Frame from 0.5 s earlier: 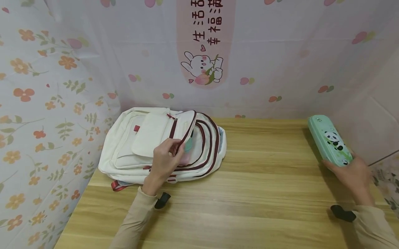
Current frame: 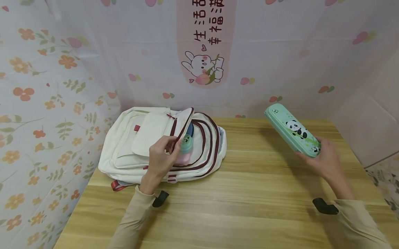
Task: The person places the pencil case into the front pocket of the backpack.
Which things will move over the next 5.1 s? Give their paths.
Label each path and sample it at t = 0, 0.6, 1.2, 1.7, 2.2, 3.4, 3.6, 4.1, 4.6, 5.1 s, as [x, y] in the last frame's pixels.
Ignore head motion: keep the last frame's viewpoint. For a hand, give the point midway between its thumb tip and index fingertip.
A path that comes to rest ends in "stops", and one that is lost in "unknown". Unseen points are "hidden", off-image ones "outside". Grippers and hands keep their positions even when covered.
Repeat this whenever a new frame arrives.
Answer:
mint green panda pencil case: [293, 131] [259, 132] [235, 131] [222, 132] [213, 132] [201, 125] [201, 126] [201, 125] [197, 126] [192, 128]
left hand: [182, 142] [177, 139] [176, 139] [173, 138] [172, 137] [171, 135] [169, 134] stops
right hand: [309, 146] [276, 145] [252, 141] [240, 142] [232, 138] [222, 124] [223, 124] [224, 124] [221, 125] [207, 127]

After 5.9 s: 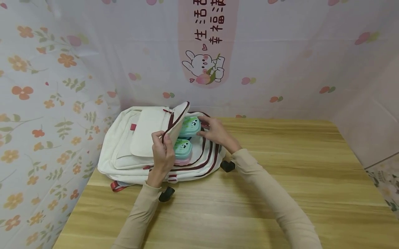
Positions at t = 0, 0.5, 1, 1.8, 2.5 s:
left hand: [168, 135] [169, 136] [170, 135] [191, 143] [197, 148]
right hand: [199, 125] [193, 127] [192, 126] [216, 129] [232, 134]

